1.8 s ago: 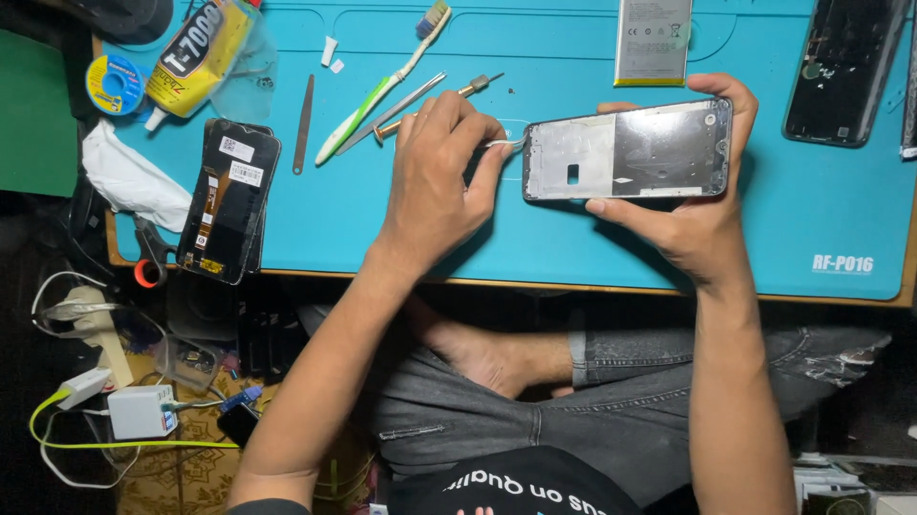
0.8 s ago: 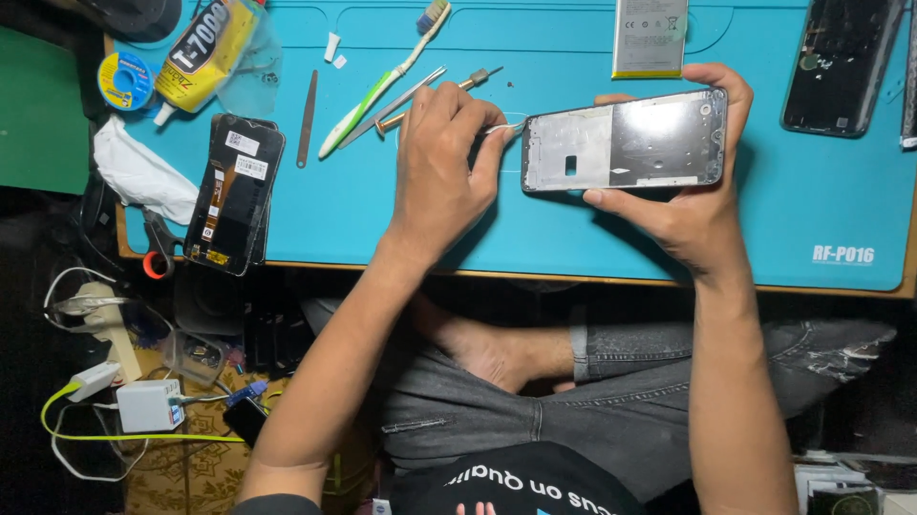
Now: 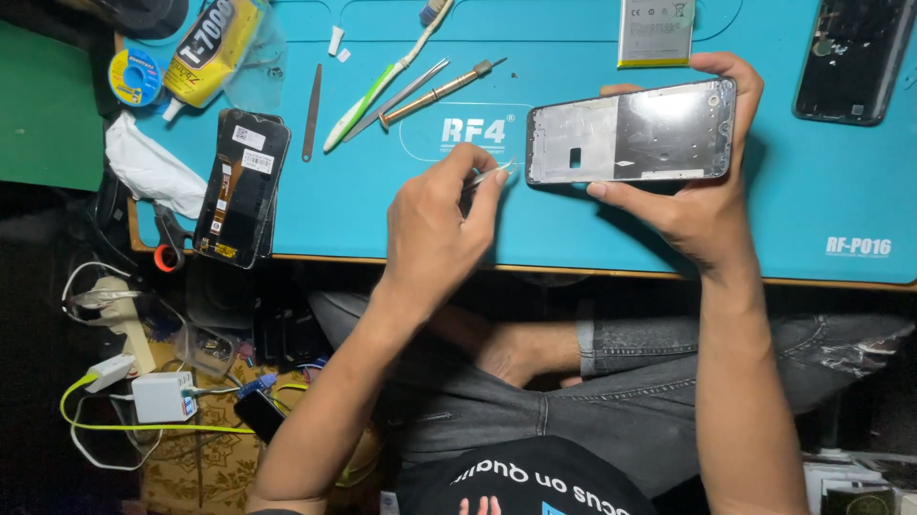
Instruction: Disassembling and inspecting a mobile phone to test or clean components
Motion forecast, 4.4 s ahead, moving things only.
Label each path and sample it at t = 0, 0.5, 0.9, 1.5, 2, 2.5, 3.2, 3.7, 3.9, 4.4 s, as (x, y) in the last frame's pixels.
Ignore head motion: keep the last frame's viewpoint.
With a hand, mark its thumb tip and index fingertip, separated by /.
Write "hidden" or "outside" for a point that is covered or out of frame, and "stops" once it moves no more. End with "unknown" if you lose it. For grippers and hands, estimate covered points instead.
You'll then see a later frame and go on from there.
curved metal tweezers: (476, 180) (488, 206) (484, 209) (491, 195) (483, 196) (475, 199) (477, 191) (470, 194) (471, 193) (489, 165)
left hand: (496, 179)/(487, 176) (509, 195)/(500, 200) (506, 195)/(501, 204) (509, 184)/(501, 186) (507, 182)/(495, 196) (504, 184)/(493, 195) (504, 179)/(497, 184) (500, 179)/(492, 189) (500, 174)/(492, 185) (521, 166)/(514, 178)

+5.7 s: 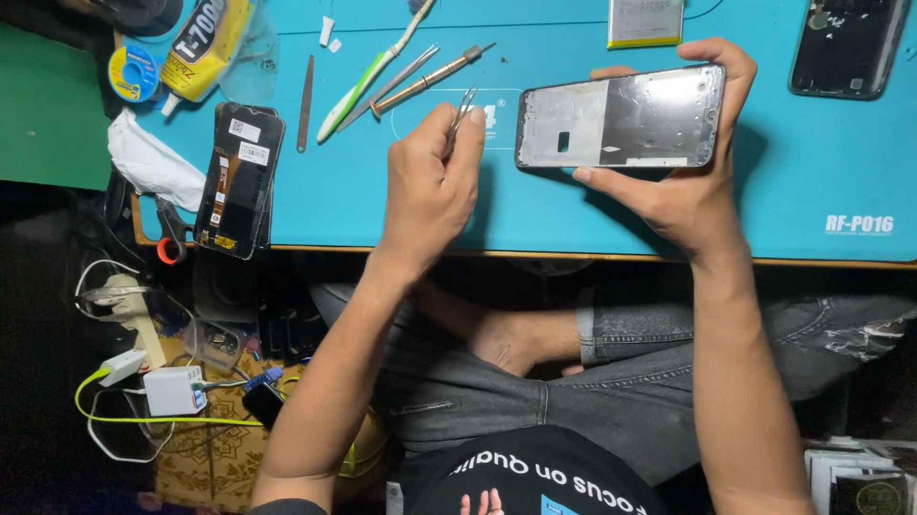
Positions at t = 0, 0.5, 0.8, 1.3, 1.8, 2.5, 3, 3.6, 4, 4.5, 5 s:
black and silver phone frame: (618, 122) (627, 119) (627, 121) (626, 124) (621, 120) (620, 123) (622, 137) (609, 175) stops
curved metal tweezers: (454, 130) (485, 76) (479, 80) (482, 162) (466, 177) (478, 188) (483, 190) (483, 198) (481, 199) (484, 198) (485, 193)
left hand: (478, 119)/(467, 160) (502, 76)/(504, 60) (487, 85)/(505, 60) (465, 163)/(456, 104) (489, 169)/(486, 164) (498, 180)/(489, 187) (503, 176)/(495, 188) (500, 182)/(493, 190) (501, 184)/(494, 191) (501, 183)/(493, 193) (500, 179)/(491, 186)
right hand: (582, 179)/(685, 52) (588, 181)/(699, 51) (588, 182)/(697, 50) (586, 182)/(694, 54) (590, 185)/(686, 54) (590, 187)/(685, 51) (581, 190)/(689, 77) (564, 211)/(666, 160) (563, 211)/(666, 163) (565, 212)/(668, 162) (566, 209)/(670, 152)

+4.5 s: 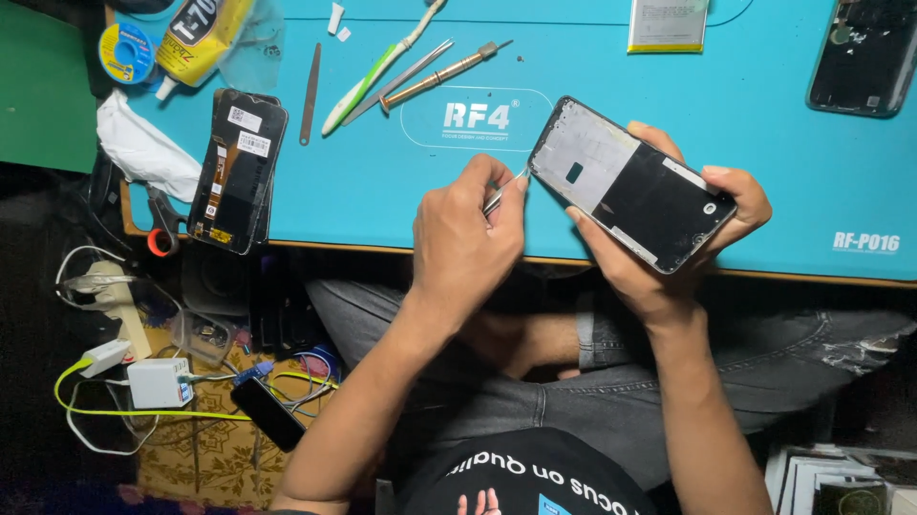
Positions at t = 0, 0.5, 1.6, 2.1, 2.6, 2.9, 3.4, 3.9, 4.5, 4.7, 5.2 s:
black and silver phone frame: (630, 185) (630, 182) (649, 145) (646, 141) (651, 140) (650, 135) (652, 133) (652, 136) (659, 130) (652, 103) (668, 111)
curved metal tweezers: (494, 200) (496, 195) (496, 188) (493, 190) (500, 168) (497, 172) (504, 135) (504, 136) (508, 146) (503, 145) (496, 186)
left hand: (514, 186)/(505, 195) (513, 181)/(502, 188) (520, 177)/(507, 183) (517, 180)/(504, 188) (522, 156)/(512, 164) (519, 162)/(509, 167) (523, 124)/(513, 136) (527, 124)/(514, 135) (527, 136)/(515, 140) (525, 136)/(512, 140) (524, 167)/(517, 161)
right hand: (579, 219)/(697, 176) (579, 215)/(701, 166) (598, 192)/(733, 88) (602, 194)/(724, 77) (604, 203)/(731, 79) (607, 191)/(747, 62) (612, 194)/(748, 63) (611, 194)/(748, 62) (618, 193)/(759, 58) (623, 141)/outside (835, 135)/outside

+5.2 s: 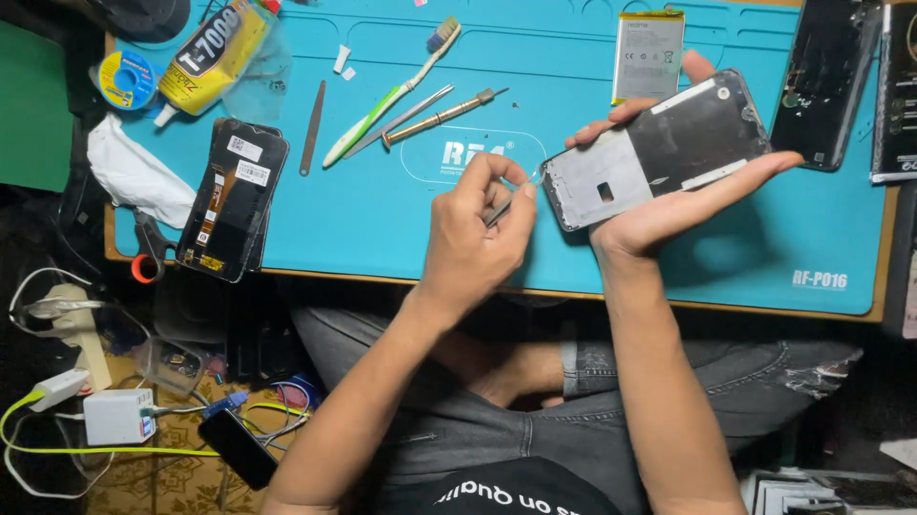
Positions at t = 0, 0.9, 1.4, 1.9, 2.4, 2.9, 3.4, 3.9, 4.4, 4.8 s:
black and silver phone frame: (652, 152) (658, 163) (662, 157) (671, 147) (670, 146) (671, 138) (670, 138) (672, 145) stops
left hand: (527, 194)/(522, 189) (531, 193)/(539, 179) (536, 199)/(543, 178) (536, 200)/(545, 180) (538, 205)/(547, 177) (538, 209)/(548, 181) (535, 202)/(549, 181) stops
right hand: (789, 178)/(687, 48) (790, 194)/(707, 68) (772, 175)/(719, 43) (785, 174)/(711, 33) (769, 161)/(705, 38) (761, 151)/(706, 41) (759, 160)/(709, 46) (748, 181)/(722, 63) (752, 164)/(711, 58) (758, 181)/(732, 64)

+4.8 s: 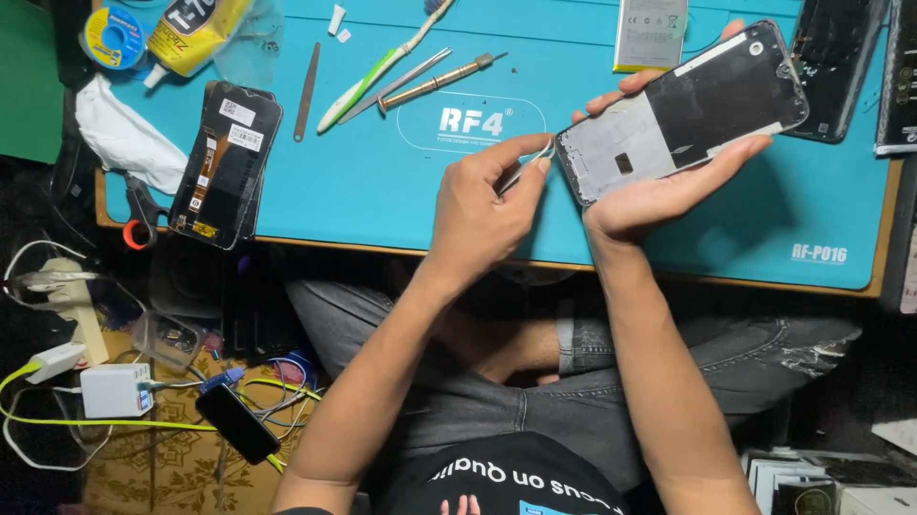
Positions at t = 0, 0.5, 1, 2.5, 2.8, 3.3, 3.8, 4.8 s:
curved metal tweezers: (517, 173) (520, 177) (520, 177) (524, 182) (522, 179) (527, 174) (529, 180) (529, 188)
left hand: (538, 171)/(546, 146) (542, 172)/(547, 153) (540, 174)/(548, 152) (544, 184)/(555, 161) (543, 174)/(558, 162) (546, 172)/(559, 158) (548, 181)/(565, 159) (551, 188)/(570, 162)
right hand: (764, 149)/(740, 30) (761, 132)/(710, 39) (756, 137)/(709, 49) (754, 134)/(688, 58) (750, 138)/(676, 68) (751, 145)/(690, 65) (755, 137)/(701, 61) (751, 112)/(668, 61)

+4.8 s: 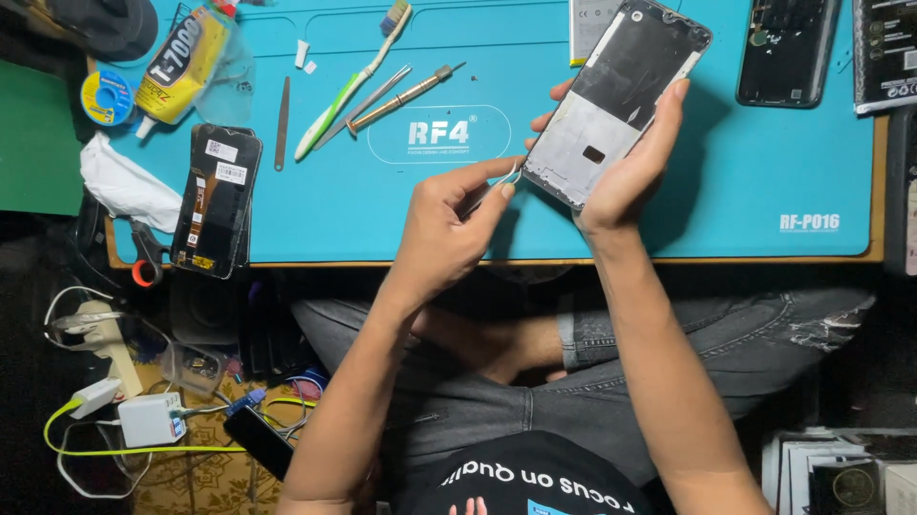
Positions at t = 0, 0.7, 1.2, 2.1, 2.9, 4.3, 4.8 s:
black and silver phone frame: (616, 104) (594, 113) (540, 128) (538, 121) (537, 91) stops
curved metal tweezers: (484, 196) (479, 200) (470, 204) (461, 221) (467, 177) (481, 201) (480, 188)
left hand: (504, 195)/(522, 166) (521, 201)/(518, 199) (495, 198)/(493, 218) (475, 216)/(472, 210) (484, 172)/(478, 177) (492, 191)/(487, 199) (494, 180)/(485, 187)
right hand: (684, 97)/(603, 57) (660, 87)/(564, 75) (542, 146)/(541, 108) (537, 160)/(582, 74) (553, 120)/(582, 40) stops

